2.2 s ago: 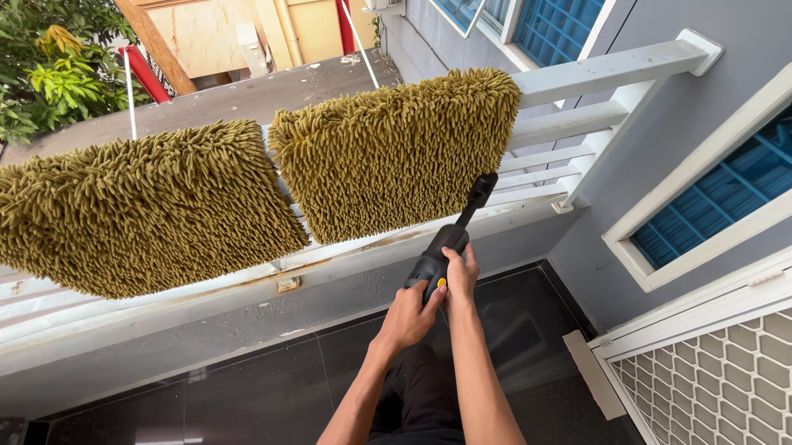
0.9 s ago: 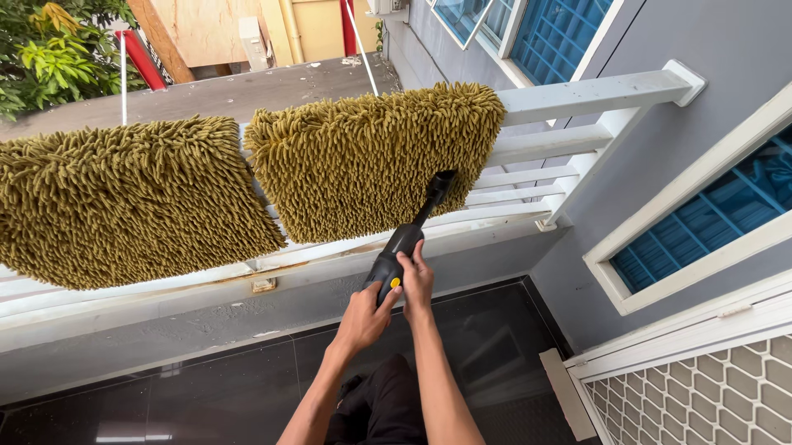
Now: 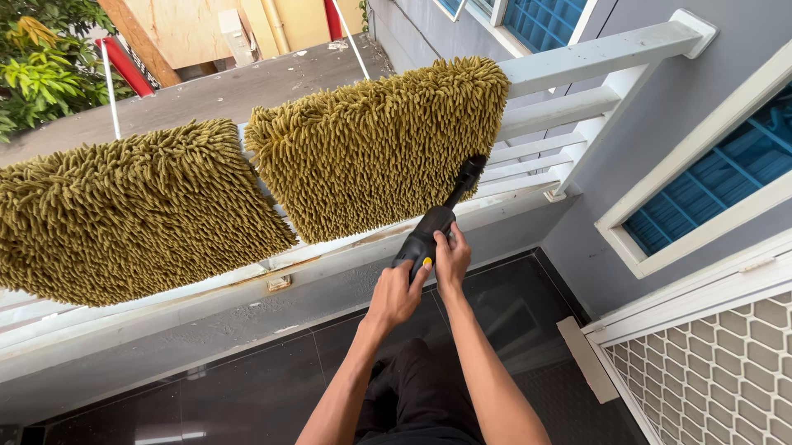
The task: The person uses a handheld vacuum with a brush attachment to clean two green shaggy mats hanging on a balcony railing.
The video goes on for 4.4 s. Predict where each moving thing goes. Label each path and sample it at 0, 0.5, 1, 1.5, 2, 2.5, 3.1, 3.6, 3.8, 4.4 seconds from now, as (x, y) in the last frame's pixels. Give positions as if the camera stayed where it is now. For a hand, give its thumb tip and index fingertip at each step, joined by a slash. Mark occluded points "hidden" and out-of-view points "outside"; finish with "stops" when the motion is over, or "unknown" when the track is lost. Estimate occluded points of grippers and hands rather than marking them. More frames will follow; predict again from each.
black handheld vacuum with brush attachment: (434, 224) (385, 255) (450, 232) (411, 255) (457, 238) (403, 247) (449, 238) (408, 257) (427, 265) (404, 252)
left hand: (428, 266)/(414, 281) (384, 309)/(377, 327) (445, 278)/(429, 291) (412, 301)/(404, 314) (452, 272)/(440, 284) (398, 289)/(387, 300) (443, 272)/(430, 285) (413, 303)/(400, 307) (425, 314)/(412, 324) (402, 300)/(393, 310)
right hand: (438, 233)/(451, 223) (385, 265)/(402, 251) (459, 255)/(461, 245) (421, 275)/(423, 264) (464, 257)/(463, 248) (413, 266)/(405, 262) (451, 253)/(455, 247) (411, 271)/(413, 264) (425, 282)/(429, 273) (392, 271)/(407, 255)

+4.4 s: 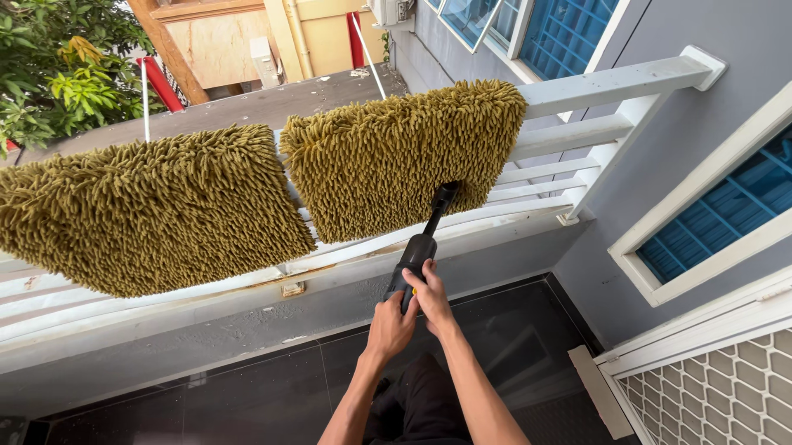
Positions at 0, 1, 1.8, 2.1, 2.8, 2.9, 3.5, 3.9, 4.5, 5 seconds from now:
black handheld vacuum with brush attachment: (418, 252) (380, 263) (368, 261) (360, 285) (351, 267) (348, 280) (344, 265) (335, 298) (323, 283) (317, 272)
left hand: (416, 296)/(407, 308) (375, 309)/(374, 328) (353, 313)/(361, 333) (347, 335)/(355, 354) (334, 328)/(342, 346) (334, 336)/(341, 354) (331, 330)/(338, 347) (319, 357)/(328, 373) (300, 347)/(312, 363) (296, 349)/(308, 363)
right hand: (407, 270)/(420, 257) (389, 257)/(399, 244) (377, 252)/(388, 236) (378, 273)/(378, 269) (365, 235)/(360, 247) (356, 251)/(354, 263) (346, 239)/(351, 246) (329, 273)/(341, 273) (311, 259)/(338, 253) (336, 230)/(324, 239)

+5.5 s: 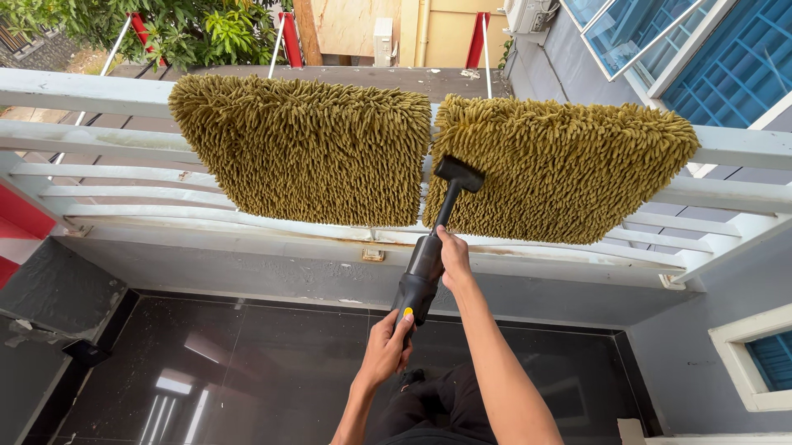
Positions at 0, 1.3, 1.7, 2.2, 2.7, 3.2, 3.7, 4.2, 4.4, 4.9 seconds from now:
black handheld vacuum with brush attachment: (427, 257) (433, 241) (429, 267) (433, 245) (435, 275) (488, 237) (506, 256) (526, 244) (527, 261) (572, 224)
left hand: (410, 314)/(412, 332) (420, 291)/(418, 317) (416, 306)/(415, 331) (416, 294)/(418, 319) (419, 308)/(419, 333) (472, 280)/(466, 307) (493, 294)/(486, 321) (521, 287)/(512, 314) (524, 301)/(515, 327) (567, 261)/(556, 287)
right hand: (440, 226)/(434, 236) (449, 216)/(448, 215) (438, 244)/(441, 250) (442, 220)/(447, 224) (440, 252)/(447, 258) (500, 212)/(499, 220) (515, 232)/(509, 236) (532, 222)/(547, 210) (534, 237)/(547, 229) (567, 220)/(603, 200)

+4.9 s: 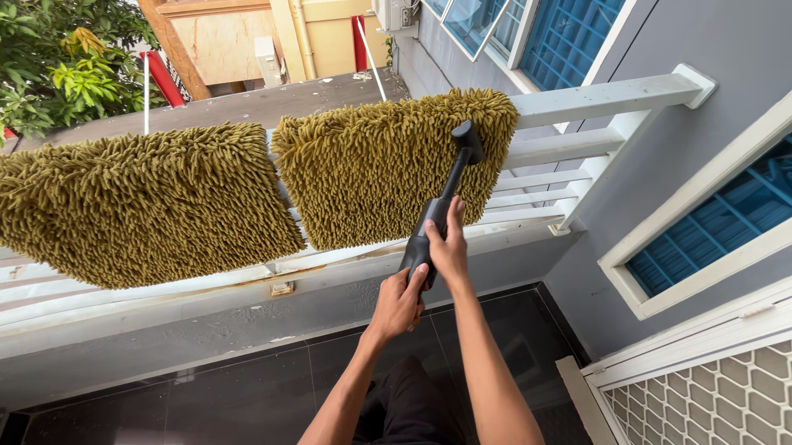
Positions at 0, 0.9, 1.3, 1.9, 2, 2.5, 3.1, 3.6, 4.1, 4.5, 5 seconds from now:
black handheld vacuum with brush attachment: (429, 225) (445, 220) (405, 257) (352, 264) (347, 271) (318, 269) (294, 282) (295, 288) (300, 270) (307, 286) (310, 264)
left hand: (423, 265)/(423, 292) (437, 254)/(434, 280) (396, 294)/(394, 321) (335, 308)/(338, 334) (330, 314)/(333, 341) (294, 316)/(304, 344) (261, 336)/(269, 367) (268, 334)/(279, 363) (271, 330)/(285, 355) (284, 336)/(294, 362) (286, 321)/(297, 347)
right hand: (429, 220)/(458, 194) (447, 215)/(474, 193) (402, 255)/(427, 232) (350, 264)/(376, 239) (344, 271)/(369, 246) (320, 266)/(345, 238) (293, 282)/(319, 253) (297, 286)/(319, 256) (321, 225)/(317, 231) (322, 247)/(320, 255) (325, 217)/(330, 221)

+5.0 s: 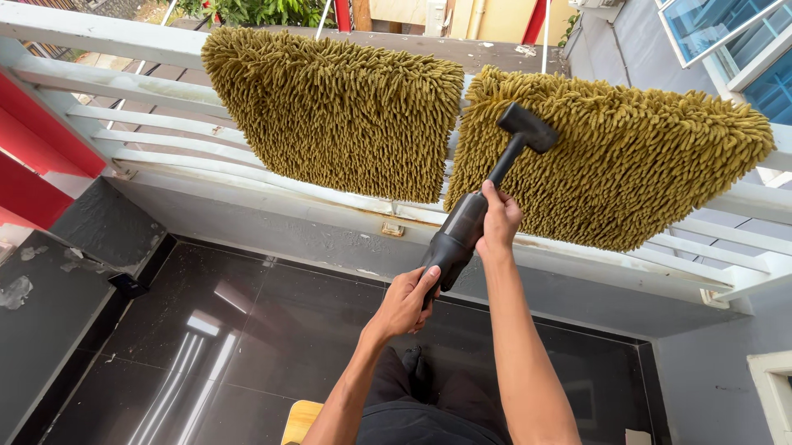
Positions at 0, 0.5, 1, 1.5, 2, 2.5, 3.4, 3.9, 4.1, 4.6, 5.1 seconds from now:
black handheld vacuum with brush attachment: (464, 222) (456, 238) (454, 236) (467, 228) (450, 240) (472, 222) (515, 224) (514, 245) (527, 232) (520, 244) (543, 221)
left hand: (435, 267)/(432, 295) (428, 285)/(427, 314) (429, 281)/(428, 308) (439, 273)/(435, 302) (424, 284)/(427, 310) (443, 273)/(444, 301) (490, 273)/(483, 297) (494, 295)/(484, 315) (501, 285)/(492, 305) (500, 289)/(493, 313) (524, 271)/(516, 294)
right hand: (490, 183)/(489, 189) (476, 201)/(477, 210) (474, 199)/(476, 207) (496, 190)/(495, 200) (468, 203)/(470, 215) (473, 196)/(500, 188) (512, 205)/(549, 191) (508, 228)/(543, 220) (525, 214)/(561, 204) (516, 228)/(548, 218) (539, 200)/(571, 189)

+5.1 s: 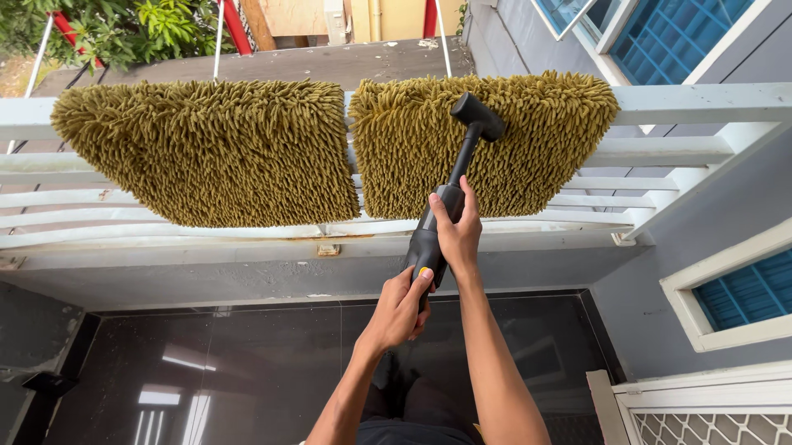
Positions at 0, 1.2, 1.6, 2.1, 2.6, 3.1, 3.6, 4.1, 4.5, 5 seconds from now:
black handheld vacuum with brush attachment: (438, 215) (454, 238) (465, 234) (469, 229) (497, 222) (483, 232) (506, 209) (489, 228) (526, 211) (533, 198)
left hand: (427, 269)/(428, 292) (441, 285)/(440, 308) (453, 286)/(449, 311) (456, 276)/(454, 301) (482, 270)/(478, 295) (474, 275)/(469, 298) (491, 252)/(483, 277) (475, 270)/(469, 294) (510, 250)/(500, 275) (510, 239)/(498, 263)
right hand: (432, 195)/(462, 176) (453, 222)/(481, 207) (462, 220)/(489, 204) (465, 214)/(492, 200) (495, 205)/(523, 194) (478, 215)/(504, 206) (509, 191)/(536, 181) (486, 215)/(513, 206) (529, 192)/(557, 182) (537, 183)/(565, 176)

